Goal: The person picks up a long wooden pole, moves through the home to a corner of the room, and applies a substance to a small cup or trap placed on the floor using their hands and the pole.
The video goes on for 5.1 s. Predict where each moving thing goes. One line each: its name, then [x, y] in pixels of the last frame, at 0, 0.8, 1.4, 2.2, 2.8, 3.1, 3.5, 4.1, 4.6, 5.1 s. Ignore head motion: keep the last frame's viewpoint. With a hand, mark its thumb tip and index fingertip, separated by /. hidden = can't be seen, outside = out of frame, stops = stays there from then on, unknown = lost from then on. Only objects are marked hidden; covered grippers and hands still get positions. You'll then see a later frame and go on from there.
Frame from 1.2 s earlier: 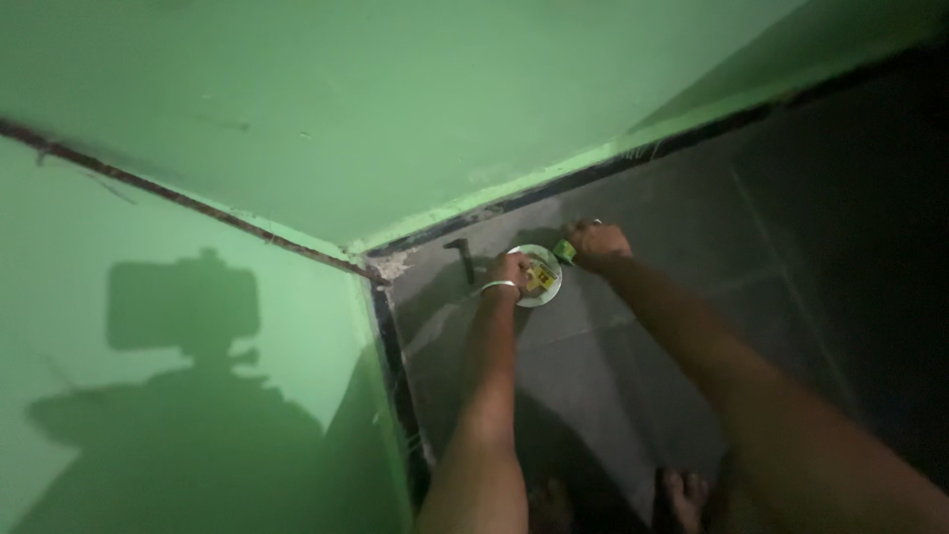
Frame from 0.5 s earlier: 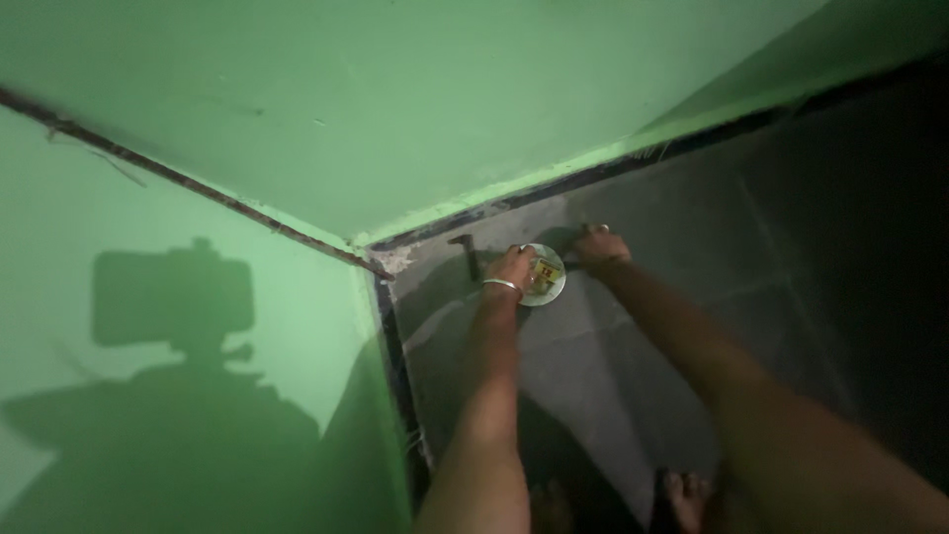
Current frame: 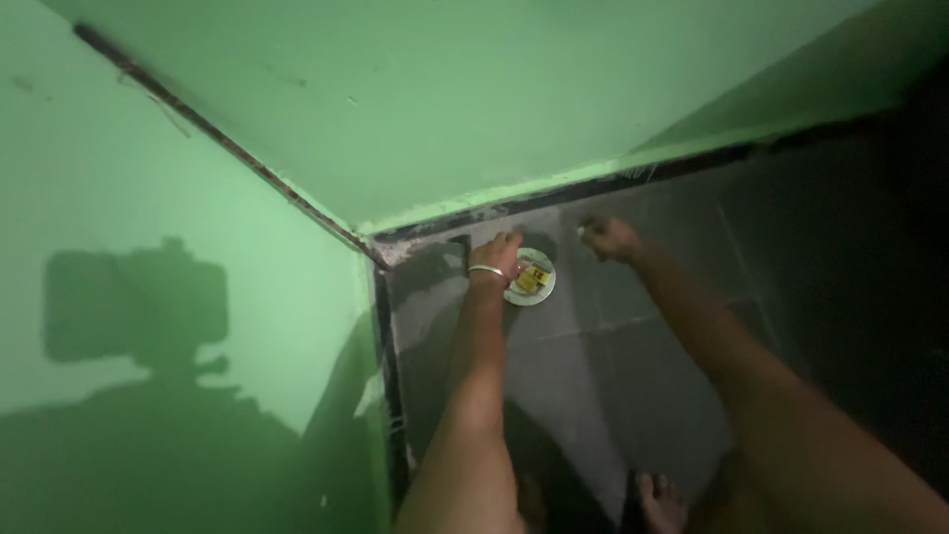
small green box: [583, 233] [527, 216] [510, 237] [488, 264] stops
dark L-shaped metal tool: [466, 251] [466, 251] [466, 251] [439, 214] [409, 214] [419, 192] [458, 205] [488, 246] [459, 245] [450, 245]
left hand: [523, 267]/[516, 244] [535, 224]/[520, 200] [505, 267]/[505, 237] [453, 245]/[448, 242] [412, 217]/[415, 231] [416, 201]/[430, 217] [457, 193]/[469, 205] [464, 249]/[460, 245] [459, 259]/[450, 254] [457, 267]/[452, 259]
right hand: [582, 233]/[582, 225] [555, 198]/[559, 190] [583, 230]/[576, 196] [571, 233]/[572, 214] [572, 239]/[570, 217] [548, 233]/[548, 210] [506, 222]/[492, 192] [550, 234]/[548, 223] [499, 241]/[506, 225] [489, 238]/[488, 228]

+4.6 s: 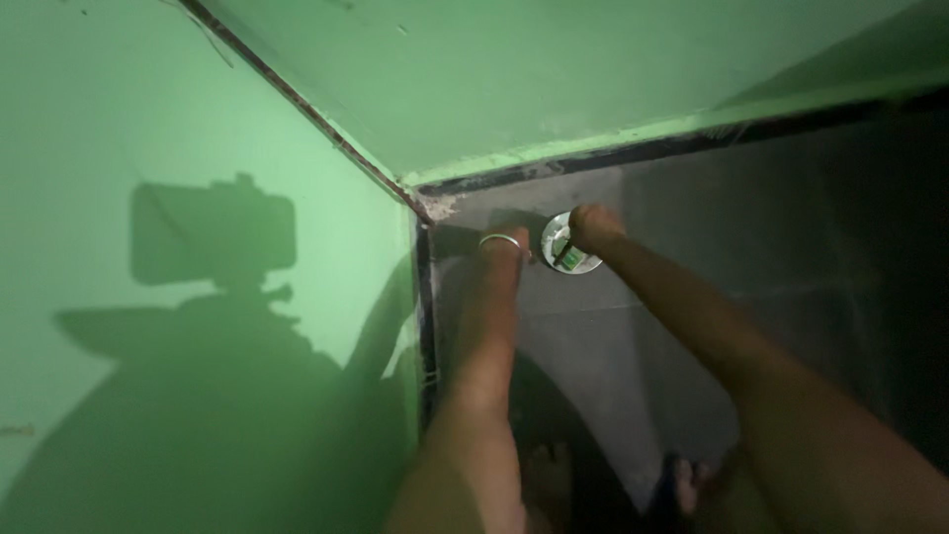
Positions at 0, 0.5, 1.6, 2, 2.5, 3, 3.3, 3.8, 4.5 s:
small round metal plate: [572, 243] [572, 243] [558, 251] [545, 257] [533, 262] [529, 237] [524, 232] [518, 216] [523, 210]
small green box: [571, 260] [571, 260] [549, 263] [532, 267] [524, 272] [524, 252] [516, 244] [518, 232] hidden
yellow matchbox: hidden hidden [567, 251] [559, 263] [543, 262] [541, 238] [535, 229] [530, 210] [526, 209]
dark L-shaped metal tool: [564, 251] [551, 250] [549, 237] [543, 240] [528, 244] [525, 222] [521, 218] [510, 200] [511, 198]
left hand: [526, 253]/[517, 246] [522, 261]/[517, 251] [537, 259]/[526, 252] [519, 258]/[515, 264] [502, 270]/[503, 269] [502, 252]/[504, 249] [506, 260]/[500, 258] [495, 234]/[490, 228] [535, 236]/[519, 212]
right hand: [569, 242]/[579, 226] [556, 236]/[557, 225] [578, 245]/[578, 218] [565, 251]/[571, 229] [550, 265]/[551, 239] [545, 236]/[554, 219] [542, 230]/[542, 210] [544, 225]/[545, 211] [577, 235]/[571, 221]

